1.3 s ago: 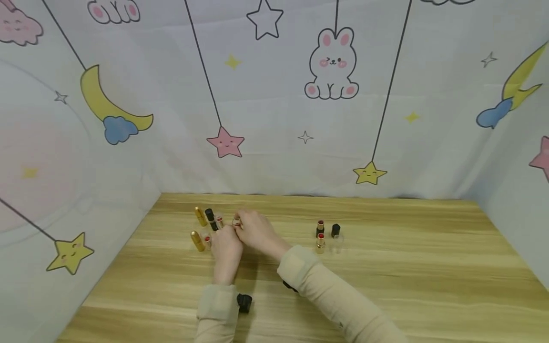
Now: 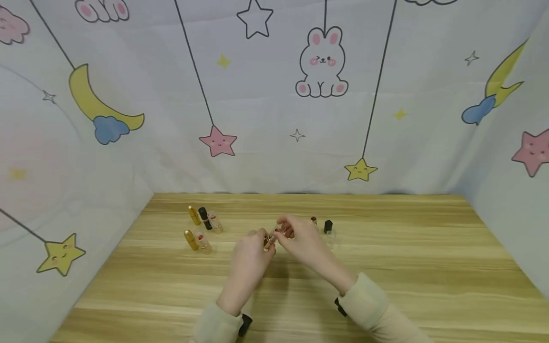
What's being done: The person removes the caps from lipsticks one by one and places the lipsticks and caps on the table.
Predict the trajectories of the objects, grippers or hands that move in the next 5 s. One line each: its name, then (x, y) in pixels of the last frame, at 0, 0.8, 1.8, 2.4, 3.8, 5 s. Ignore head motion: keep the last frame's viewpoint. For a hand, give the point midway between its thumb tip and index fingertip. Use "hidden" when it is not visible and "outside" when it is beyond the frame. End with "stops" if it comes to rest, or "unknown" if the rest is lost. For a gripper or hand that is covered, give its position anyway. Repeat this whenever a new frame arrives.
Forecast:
rose-gold lipstick: (269, 243) (299, 251) (315, 257) stops
clear lipstick cap: (274, 235) (307, 245) (324, 253) (331, 247) (334, 244) (333, 254)
left hand: (265, 243) (295, 250) (309, 259) stops
right hand: (270, 228) (305, 236) (320, 243) (328, 239) (330, 241) (326, 252)

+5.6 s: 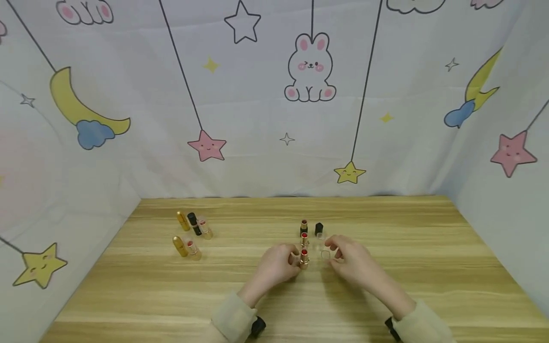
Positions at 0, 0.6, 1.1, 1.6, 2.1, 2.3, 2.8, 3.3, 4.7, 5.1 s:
rose-gold lipstick: (194, 252) (194, 252) (194, 252) (194, 252) (191, 249) (190, 249) (189, 247) (188, 244) (238, 257) (269, 264)
clear lipstick cap: (190, 246) (190, 246) (190, 246) (190, 246) (191, 245) (190, 245) (190, 243) (189, 240) (247, 250) (282, 260)
left hand: (294, 262) (258, 258) (215, 246) (187, 249) (190, 255) (191, 256) (187, 257) (187, 253) (234, 262) (262, 267)
right hand: (322, 251) (299, 237) (246, 233) (215, 235) (194, 236) (188, 235) (182, 237) (183, 240) (243, 248) (279, 258)

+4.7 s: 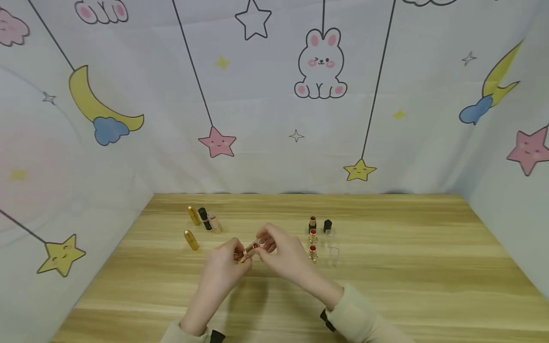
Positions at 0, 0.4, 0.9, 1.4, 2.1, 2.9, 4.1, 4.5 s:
rose-gold lipstick: (247, 252) (277, 260) (305, 267) (312, 271) (308, 275) (314, 274) stops
clear lipstick cap: (256, 246) (290, 256) (321, 262) (334, 268) (350, 269) (339, 272) stops
left hand: (243, 257) (271, 262) (297, 269) (302, 273) (301, 277) (311, 277) stops
right hand: (252, 244) (287, 254) (317, 259) (326, 263) (342, 264) (331, 267) stops

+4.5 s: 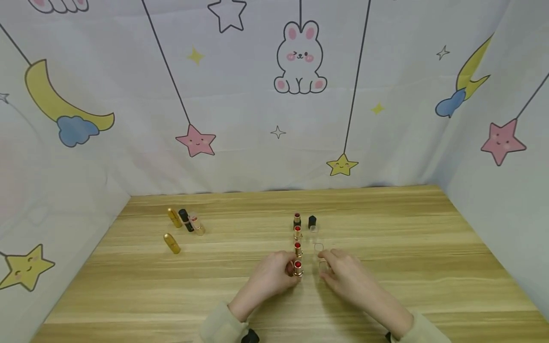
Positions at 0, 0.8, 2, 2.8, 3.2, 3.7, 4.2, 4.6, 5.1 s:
gold bullet-shaped cap: (170, 240) (170, 240) (170, 240) (170, 240) (168, 238) (168, 237) (167, 237) (172, 237) (185, 236)
left hand: (293, 273) (275, 269) (201, 261) (170, 257) (167, 247) (168, 246) (168, 248) (171, 246) (184, 246)
right hand: (314, 264) (297, 252) (204, 246) (180, 242) (169, 236) (160, 235) (163, 239) (166, 238) (177, 234)

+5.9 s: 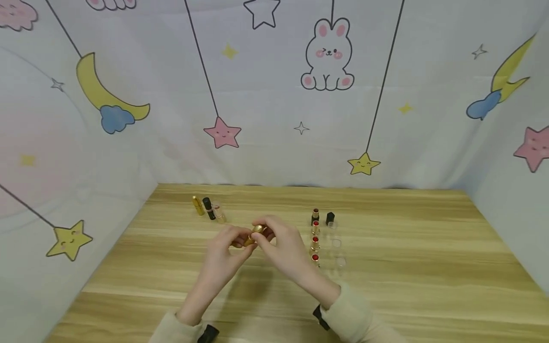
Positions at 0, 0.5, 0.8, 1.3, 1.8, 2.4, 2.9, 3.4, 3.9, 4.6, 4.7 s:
gold bullet lipstick: (249, 239) (287, 256) (302, 264) (315, 279) (319, 286) (314, 284) (312, 283) (312, 284) stops
gold bullet-shaped cap: (257, 231) (300, 249) (316, 258) (335, 275) (349, 281) (349, 280) (344, 286) (343, 288) (343, 289) (339, 294) (339, 294)
left hand: (251, 239) (288, 256) (303, 266) (317, 283) (316, 288) (311, 287) (308, 289) (308, 289) (306, 290) (292, 282) (287, 279)
right hand: (247, 228) (289, 246) (304, 256) (324, 272) (337, 278) (337, 279) (332, 284) (332, 289) (332, 289) (327, 278) (322, 275)

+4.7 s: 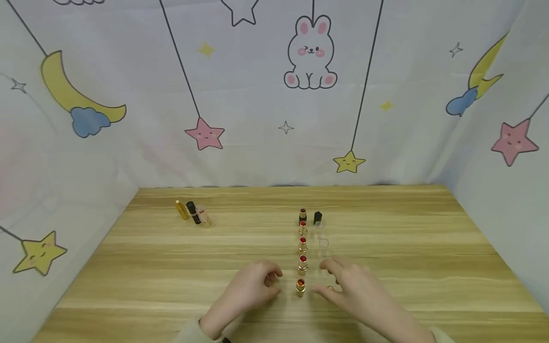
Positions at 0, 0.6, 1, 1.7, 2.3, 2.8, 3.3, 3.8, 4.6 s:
rose-gold and silver lipstick: (205, 219) (205, 219) (205, 219) (203, 221) (202, 222) (205, 220) (209, 218) (227, 215) (288, 220)
clear lipstick cap: (202, 213) (202, 213) (202, 213) (201, 214) (200, 213) (204, 213) (213, 210) (233, 207) (298, 211)
left hand: (275, 282) (226, 249) (203, 237) (201, 227) (204, 227) (205, 226) (208, 229) (226, 217) (283, 221)
right hand: (310, 277) (254, 238) (224, 225) (199, 209) (196, 209) (201, 210) (208, 208) (230, 201) (297, 205)

